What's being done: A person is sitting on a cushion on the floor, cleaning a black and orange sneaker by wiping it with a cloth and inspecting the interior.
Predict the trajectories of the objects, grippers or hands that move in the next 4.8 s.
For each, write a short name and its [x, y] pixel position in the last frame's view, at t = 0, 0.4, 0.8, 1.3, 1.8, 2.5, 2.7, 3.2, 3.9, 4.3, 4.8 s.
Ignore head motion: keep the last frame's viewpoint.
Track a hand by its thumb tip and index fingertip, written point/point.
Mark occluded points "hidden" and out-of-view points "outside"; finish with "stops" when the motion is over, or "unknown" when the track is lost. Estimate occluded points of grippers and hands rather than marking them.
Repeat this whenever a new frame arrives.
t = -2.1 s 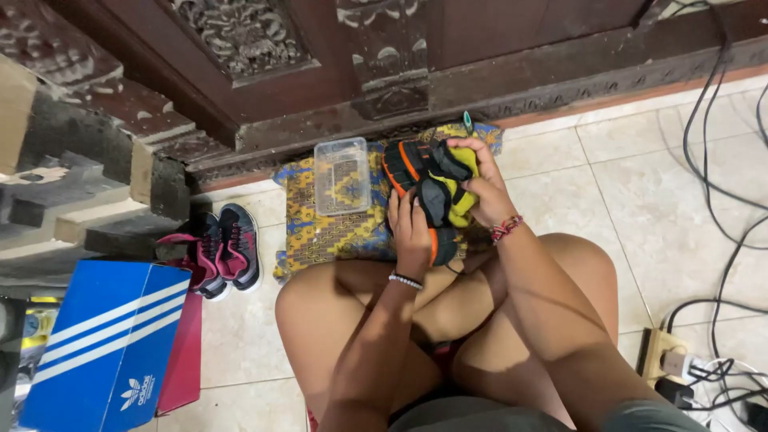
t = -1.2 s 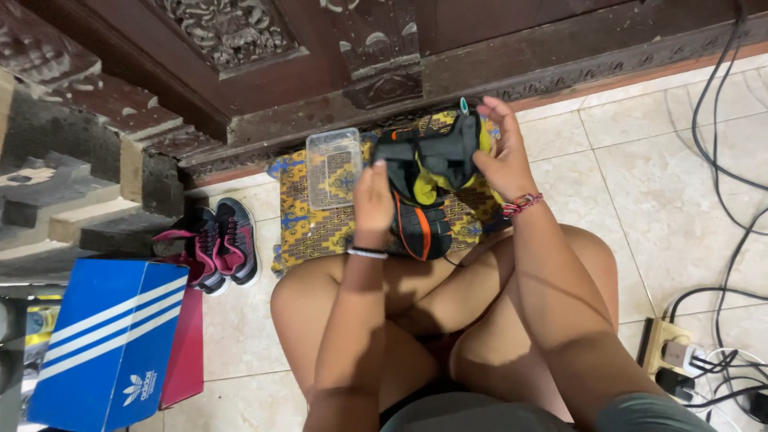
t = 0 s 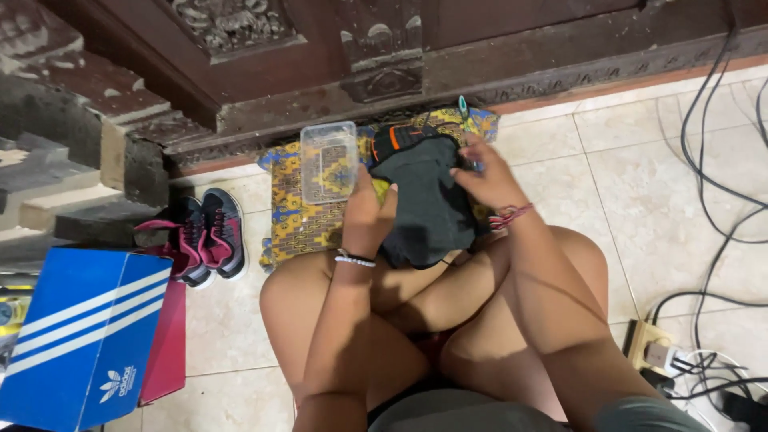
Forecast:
black and orange sneaker: [412, 192] [412, 192] [412, 192] [412, 192] [412, 192] [412, 192] [405, 190] [408, 204] [396, 229] [401, 231] [401, 233]
grey and yellow cloth: [425, 202] [429, 203] [430, 204] [425, 204] [415, 194] [414, 197] [415, 195] [416, 209] [411, 220] stops
left hand: [396, 186]/[364, 166] [407, 184]/[389, 165] [402, 184]/[390, 160] [402, 181]/[388, 160] [373, 158]/[366, 149] [396, 154]/[381, 140] [390, 163]/[373, 150] [390, 170]/[371, 155] [374, 155]/[388, 168] [385, 155]/[387, 151] [385, 156]/[389, 166]
right hand: [453, 173]/[462, 151] [403, 200]/[405, 161] [403, 189]/[403, 159] [428, 175]/[413, 164] [413, 149]/[416, 139] [396, 154]/[402, 131] [390, 147]/[409, 135] [396, 154]/[413, 139] [412, 150]/[412, 173] [412, 150]/[416, 169] [395, 170]/[412, 155]

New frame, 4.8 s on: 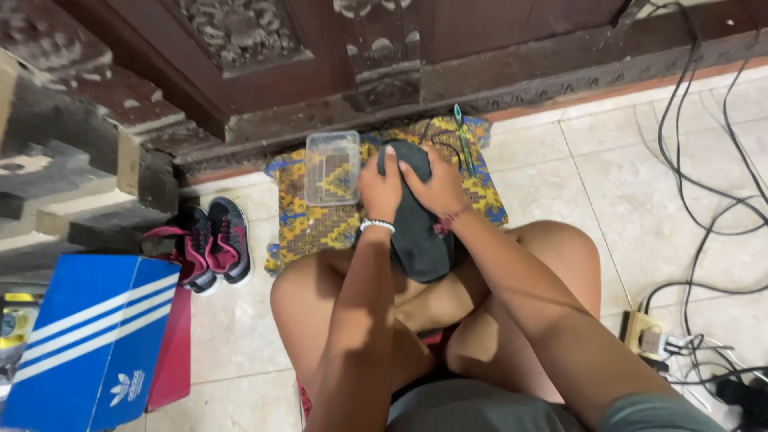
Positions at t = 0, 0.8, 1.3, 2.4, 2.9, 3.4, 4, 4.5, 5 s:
black and orange sneaker: [414, 209] [417, 204] [416, 195] [412, 187] [416, 175] [421, 180] [405, 170] [402, 173] [419, 169]
grey and yellow cloth: [415, 212] [418, 208] [416, 197] [420, 151] [456, 139] [430, 146] [413, 160] [416, 194] [460, 148]
left hand: [392, 150]/[394, 160] [398, 171]/[396, 173] [401, 187]/[394, 202] [404, 183]/[389, 163] [405, 169]/[382, 159] [419, 164]/[401, 158] [397, 148]/[377, 149] [389, 156]/[371, 161] [416, 158]/[389, 151]
right hand: [400, 163]/[415, 150] [427, 160]/[428, 175] [416, 180]/[434, 180] [449, 152]/[441, 158] [461, 141]/[458, 123] [414, 161]/[452, 122] [426, 173]/[406, 153] [431, 208]/[404, 202] [446, 154]/[468, 139]

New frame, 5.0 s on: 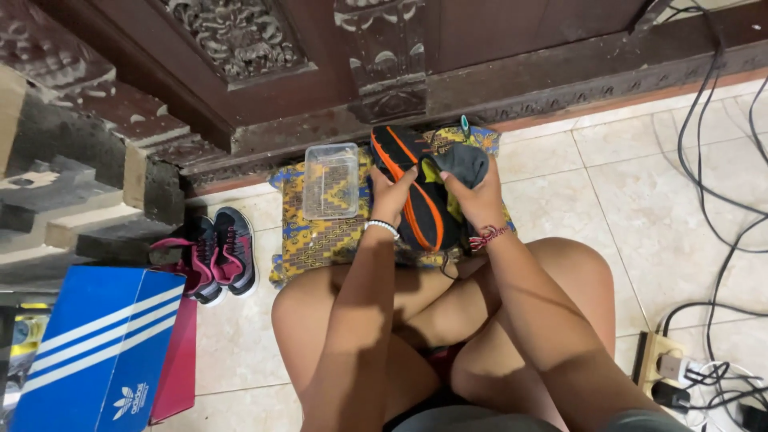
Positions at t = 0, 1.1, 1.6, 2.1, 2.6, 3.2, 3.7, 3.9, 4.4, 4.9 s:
black and orange sneaker: [415, 188] [409, 189] [407, 202] [412, 208] [411, 210] [406, 207] [405, 209] [406, 209] [399, 196] [401, 183]
grey and yellow cloth: [458, 166] [423, 215] [432, 147] [406, 158] [417, 182] [432, 170] [422, 159] [433, 185] [437, 192] [442, 178]
left hand: [414, 175]/[387, 166] [401, 172]/[369, 178] [415, 180]/[373, 184] [408, 192]/[379, 183] [404, 199]/[372, 186] [402, 181]/[375, 182] [397, 186]/[374, 188] [397, 185]/[375, 188] [383, 171]/[364, 175] [421, 165]/[369, 159]
right hand: [444, 172]/[467, 156] [419, 225]/[430, 224] [435, 128]/[445, 122] [407, 172]/[409, 154] [423, 207]/[420, 182] [428, 168]/[430, 160] [408, 148]/[418, 155] [412, 169]/[421, 172] [429, 173]/[434, 175] [448, 174]/[437, 169]

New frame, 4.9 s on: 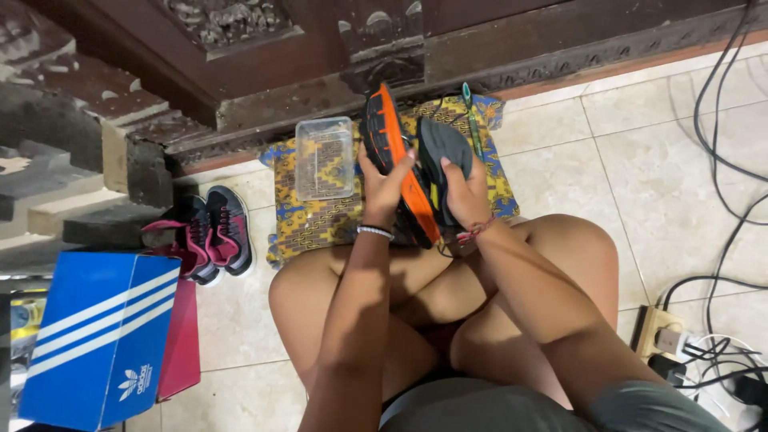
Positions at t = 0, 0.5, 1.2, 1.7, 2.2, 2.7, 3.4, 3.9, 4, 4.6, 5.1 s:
black and orange sneaker: [401, 166] [412, 169] [402, 184] [404, 176] [405, 189] [408, 189] [406, 174] [403, 174] [406, 174] [400, 171] [407, 161]
grey and yellow cloth: [445, 160] [417, 174] [409, 175] [414, 202] [398, 104] [408, 175] [444, 171] [434, 176] [436, 177] [438, 171] [418, 159]
left hand: [423, 146]/[366, 138] [405, 146]/[399, 147] [388, 143]/[384, 150] [389, 155]/[380, 156] [384, 164]/[379, 163] [386, 169]/[381, 162] [372, 157]/[378, 159] [423, 189]/[373, 148] [432, 203]/[380, 144] [381, 182]/[350, 145] [409, 180]/[387, 144]
right hand: [451, 154]/[440, 149] [398, 190]/[399, 175] [401, 178]/[405, 166] [412, 224]/[400, 204] [393, 112]/[395, 102] [413, 183]/[401, 169] [441, 175]/[437, 160] [430, 184]/[439, 162] [437, 193]/[441, 163] [443, 161]/[446, 155] [426, 167]/[422, 158]

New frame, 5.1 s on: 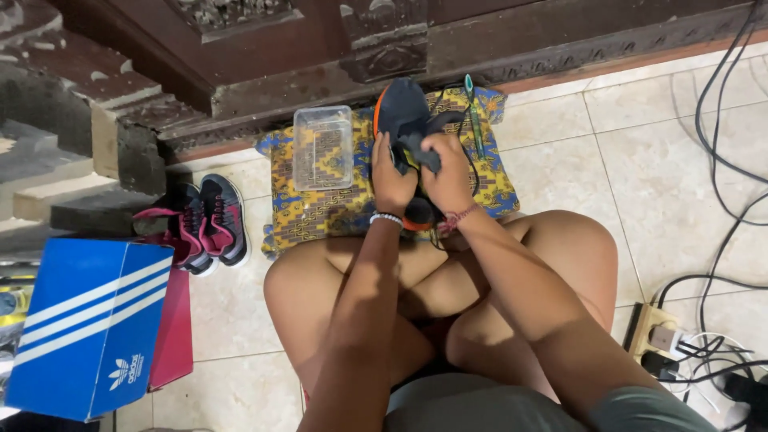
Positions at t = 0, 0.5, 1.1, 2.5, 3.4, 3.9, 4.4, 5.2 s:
black and orange sneaker: [407, 151] [408, 151] [414, 160] stops
grey and yellow cloth: [419, 149] [405, 164] [409, 191] stops
left hand: [409, 171]/[387, 133] [397, 164]/[397, 142] [392, 162]/[386, 142] [399, 176]/[399, 153] [402, 178]/[399, 155] [400, 178]/[396, 155] [374, 180]/[337, 168] [379, 184]/[356, 163]
right hand: [427, 157]/[424, 148] [408, 185]/[406, 155] [403, 221]/[416, 212] [414, 238]/[413, 211] [421, 245]/[419, 214] [415, 250]/[416, 217] [415, 248]/[426, 221] [410, 243]/[415, 215]

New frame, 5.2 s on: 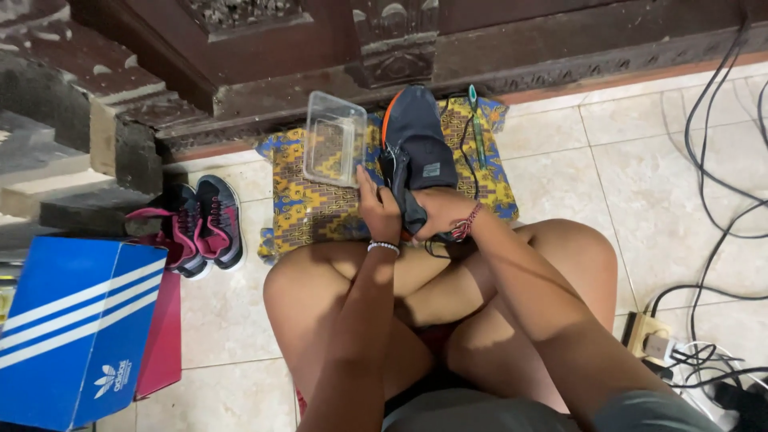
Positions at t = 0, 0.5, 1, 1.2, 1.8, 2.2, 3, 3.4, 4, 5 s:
grey and yellow cloth: [406, 198] [406, 197] [404, 202] [409, 203] [407, 203] [408, 203] [416, 188] [416, 149] [411, 186] [383, 165]
left hand: [378, 187]/[355, 164] [383, 181]/[359, 161] [385, 174]/[360, 165] [390, 172]/[365, 163] [388, 176]/[367, 162] [397, 170]/[389, 155] [381, 163]/[388, 159] [396, 166]/[396, 152] [383, 168]/[382, 162] [387, 169]/[380, 151]
right hand: [408, 245]/[414, 217] [408, 243]/[409, 216] [413, 241]/[417, 226] [409, 244]/[416, 226] [410, 245]/[414, 226] [402, 238]/[413, 220] [417, 206]/[413, 201] [400, 159]/[402, 144] [398, 205]/[416, 200] [374, 190]/[391, 191]

